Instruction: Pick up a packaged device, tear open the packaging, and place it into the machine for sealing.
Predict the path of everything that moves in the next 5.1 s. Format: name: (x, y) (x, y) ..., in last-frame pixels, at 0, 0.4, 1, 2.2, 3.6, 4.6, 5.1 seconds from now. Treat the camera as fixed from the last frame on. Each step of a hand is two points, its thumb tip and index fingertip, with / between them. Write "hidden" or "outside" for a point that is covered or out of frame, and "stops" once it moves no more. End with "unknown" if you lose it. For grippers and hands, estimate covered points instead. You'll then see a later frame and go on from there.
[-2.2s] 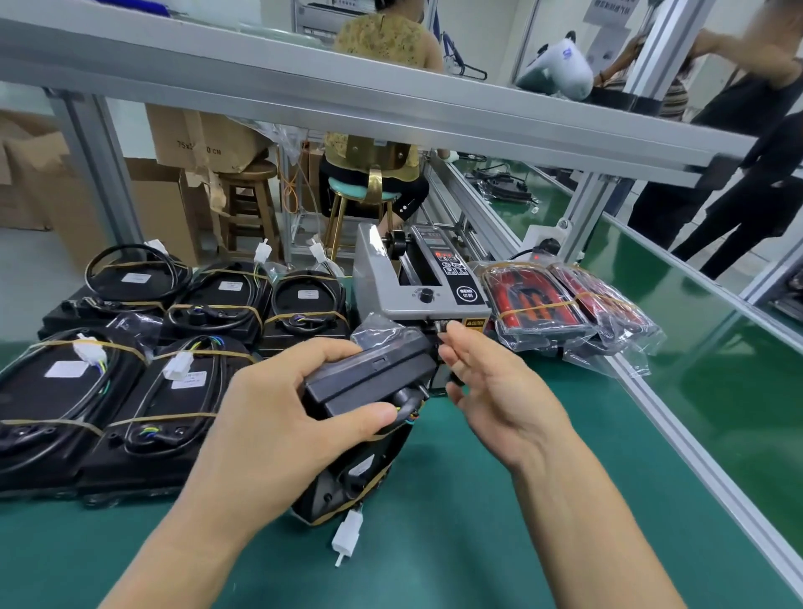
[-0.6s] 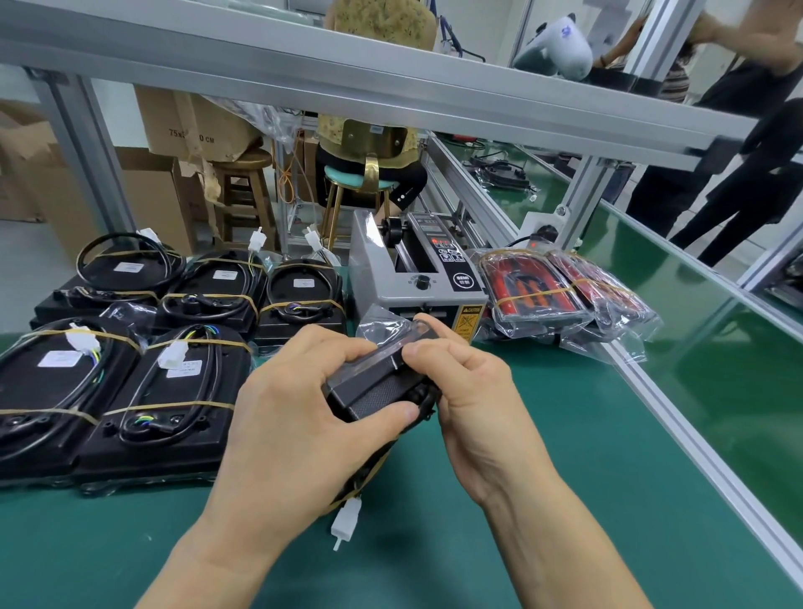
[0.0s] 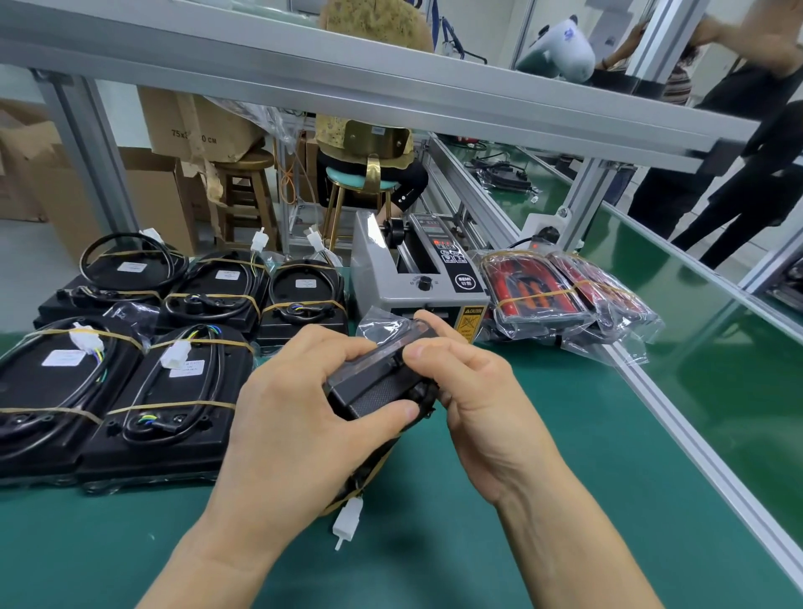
bagged black and red tail light with cable and rubber bands: (381, 399) (385, 399) (386, 401) (384, 402) (361, 418) (374, 420) (378, 414)
left hand: (423, 412)/(400, 356) (429, 418)/(400, 361) (428, 422)/(404, 362) (422, 424)/(400, 363) (395, 371)/(383, 375) (392, 401)/(387, 342) (387, 402)/(393, 359)
right hand: (393, 364)/(390, 361) (417, 347)/(412, 355) (404, 361)/(403, 371) (417, 341)/(416, 360) (388, 353)/(390, 370) (403, 364)/(410, 388) (395, 371)/(398, 391)

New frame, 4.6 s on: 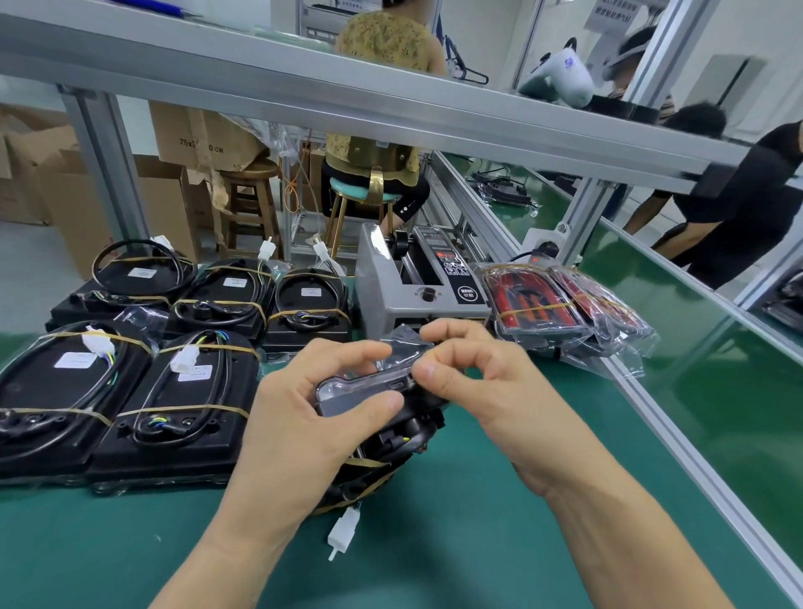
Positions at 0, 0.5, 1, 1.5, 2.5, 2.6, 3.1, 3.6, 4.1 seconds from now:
bagged black and red tail light with cable and rubber bands: (383, 424) (386, 419) (389, 420) (394, 409) (351, 409) (372, 405) (381, 437) (381, 443) (384, 425)
left hand: (400, 407)/(397, 350) (395, 408)/(401, 367) (399, 409)/(405, 371) (399, 407)/(404, 369) (276, 400)/(289, 366) (289, 413)/(306, 373) (329, 438)/(343, 393) (331, 415)/(341, 408) (339, 443)/(330, 382)
right hand: (410, 372)/(417, 394) (403, 378)/(405, 397) (399, 375)/(404, 400) (418, 381)/(426, 342) (392, 459)/(390, 379) (404, 446)/(403, 379) (413, 457)/(402, 397) (420, 459)/(402, 407) (424, 427)/(406, 352)

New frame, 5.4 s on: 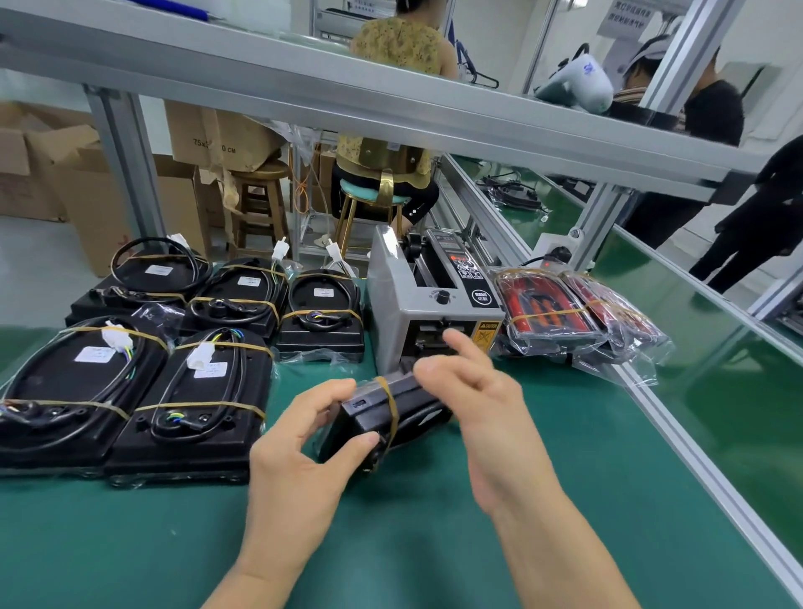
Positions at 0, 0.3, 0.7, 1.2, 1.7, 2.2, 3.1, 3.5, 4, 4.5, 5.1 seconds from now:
bagged black and red tail light with cable and rubber bands: (386, 417) (376, 430) (373, 431) (377, 429) (379, 431) (390, 417) (404, 423) (402, 427) (403, 409) (408, 416) (407, 416)
left hand: (376, 442)/(358, 390) (392, 454)/(364, 397) (394, 454)/(360, 407) (385, 458)/(376, 419) (388, 453)/(365, 427) (358, 447)/(314, 382) (417, 396)/(419, 361) (404, 386)/(409, 356) (404, 383)/(405, 355) (406, 394)/(396, 378) (407, 400)/(407, 392)
right hand: (406, 365)/(404, 368) (375, 401)/(369, 409) (370, 408)/(366, 420) (371, 412)/(369, 428) (376, 397)/(402, 380) (412, 416)/(449, 345) (458, 352)/(457, 350) (442, 334)/(451, 338) (433, 369)/(427, 363) (418, 390)/(408, 393) (416, 397)/(414, 413)

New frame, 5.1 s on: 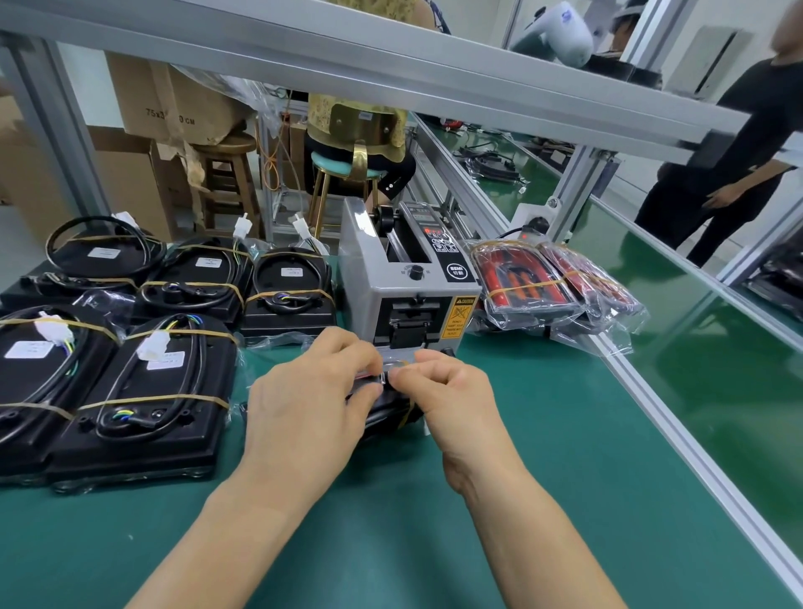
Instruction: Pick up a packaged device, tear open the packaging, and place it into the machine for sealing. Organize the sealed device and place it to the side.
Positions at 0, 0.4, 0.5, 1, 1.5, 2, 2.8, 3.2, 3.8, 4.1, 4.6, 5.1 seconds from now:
bagged black and red tail light with cable and rubber bands: (380, 399) (382, 403) (383, 402) (383, 400) (384, 399) (374, 394) (381, 408) (394, 393) (442, 383) (458, 402) (328, 338) (224, 229)
left hand: (379, 382)/(379, 374) (373, 383)/(384, 382) (375, 382)/(383, 382) (374, 380)/(378, 374) (373, 372)/(393, 362) (380, 425)/(377, 320) (340, 456)/(346, 353) (354, 430)/(371, 341) (392, 420)/(424, 344) (432, 445)/(423, 337) (309, 382)/(298, 305) (162, 265)/(181, 248)
right hand: (389, 379)/(388, 396) (392, 377)/(393, 386) (411, 367)/(418, 364) (384, 363)/(406, 354) (417, 362)/(412, 353) (396, 437)/(396, 329) (447, 423)/(424, 306) (439, 438)/(427, 333) (461, 456)/(496, 328) (470, 475)/(435, 386) (360, 427)/(357, 348) (257, 281)/(279, 243)

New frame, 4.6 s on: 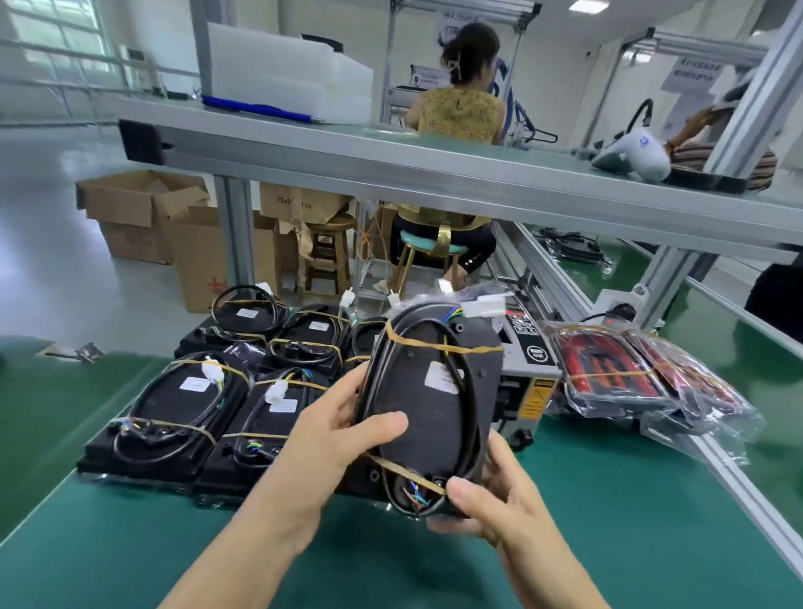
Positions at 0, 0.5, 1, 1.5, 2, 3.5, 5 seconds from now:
bagged black and red tail light with cable and rubber bands: (429, 404) (357, 312) (302, 315) (305, 317) (307, 317) (317, 321) (317, 321)
bagged black and red tail light with cable and rubber bands: (605, 369) (605, 369) (605, 369) (605, 369) (605, 369) (623, 439) (484, 387)
left hand: (407, 439)/(400, 373) (302, 331)/(315, 319) (275, 315)/(274, 318) (274, 319)/(268, 325) (262, 311)/(252, 301) (543, 448)/(528, 405) unknown
right hand: (444, 487)/(444, 415) (371, 350)/(388, 321) (461, 451)/(477, 401) (457, 457)/(476, 404) (549, 426)/(563, 400) (620, 499)/(592, 477) (438, 399)/(468, 372)

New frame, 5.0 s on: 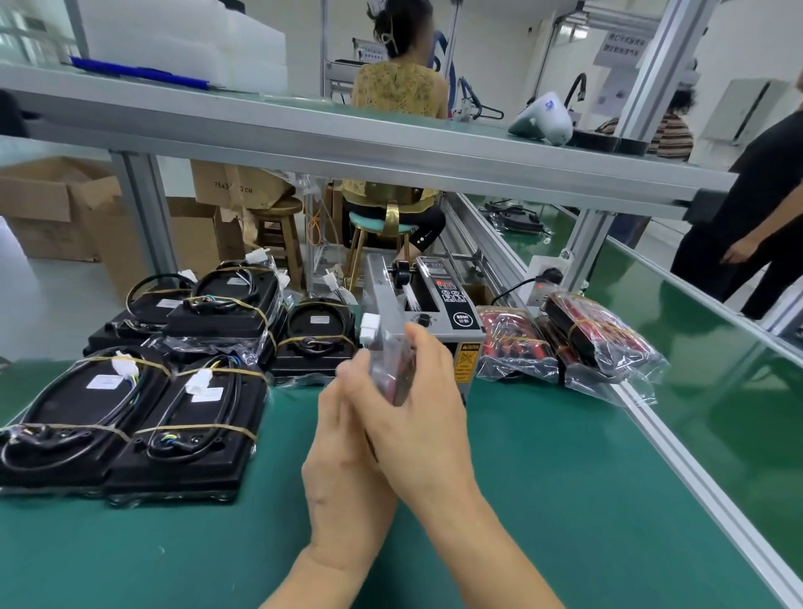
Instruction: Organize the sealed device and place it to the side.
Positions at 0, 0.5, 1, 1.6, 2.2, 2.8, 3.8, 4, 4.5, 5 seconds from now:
bagged black and red tail light with cable and rubber bands: (389, 352) (359, 398) (391, 422) (340, 428) (333, 410) (329, 420) (342, 428) stops
right hand: (342, 367)/(376, 340) (386, 425)/(397, 396) (373, 470)/(377, 385) (373, 470)/(342, 395) (430, 367)/(427, 383) (426, 361)/(428, 364) (378, 412)/(370, 420) (370, 410)/(373, 424) (373, 413)/(368, 423) (364, 412)/(369, 422)

